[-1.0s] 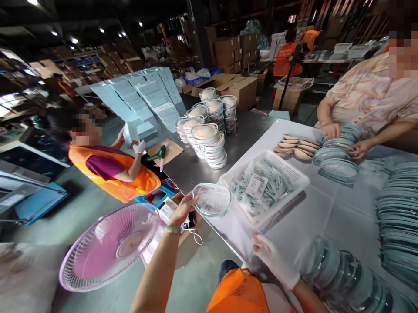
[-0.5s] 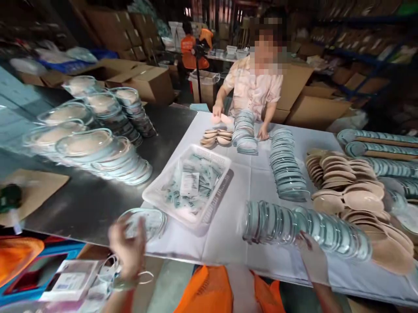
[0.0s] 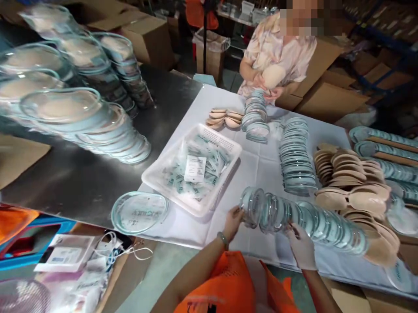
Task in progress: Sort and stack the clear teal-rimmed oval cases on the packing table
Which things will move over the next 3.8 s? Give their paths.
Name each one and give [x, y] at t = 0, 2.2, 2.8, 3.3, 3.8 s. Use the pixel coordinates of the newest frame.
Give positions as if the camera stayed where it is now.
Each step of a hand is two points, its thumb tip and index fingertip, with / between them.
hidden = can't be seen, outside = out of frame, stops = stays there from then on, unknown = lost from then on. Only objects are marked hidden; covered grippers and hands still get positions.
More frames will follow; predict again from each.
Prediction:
long row of clear teal-rimmed oval cases: [299, 219] [307, 240] [313, 222] [296, 222] [279, 222]
left hand: [245, 209]/[246, 212] [279, 227]/[261, 221] unknown

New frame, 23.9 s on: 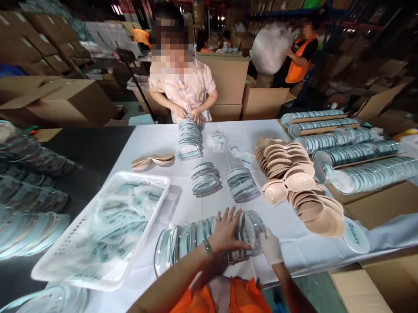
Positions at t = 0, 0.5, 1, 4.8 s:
bunch of clear oval cases with Beaury label: [251, 230] [244, 233] [181, 233] [207, 230]
left hand: [245, 242]/[236, 207] [220, 211]/[234, 207] [197, 227]/[212, 229] [181, 231]/[184, 214]
right hand: [261, 230]/[257, 229] [270, 233]/[256, 233] [229, 279]/[216, 252] unknown

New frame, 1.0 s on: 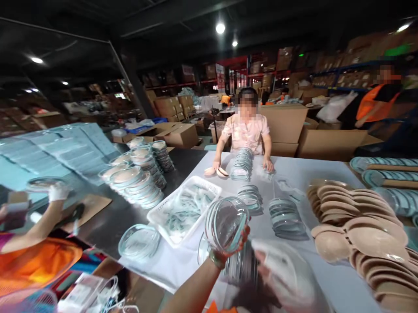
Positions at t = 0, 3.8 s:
bunch of clear oval cases with Beaury label: [227, 224] [245, 232]
left hand: [239, 226]/[250, 232] [228, 220]/[230, 214]

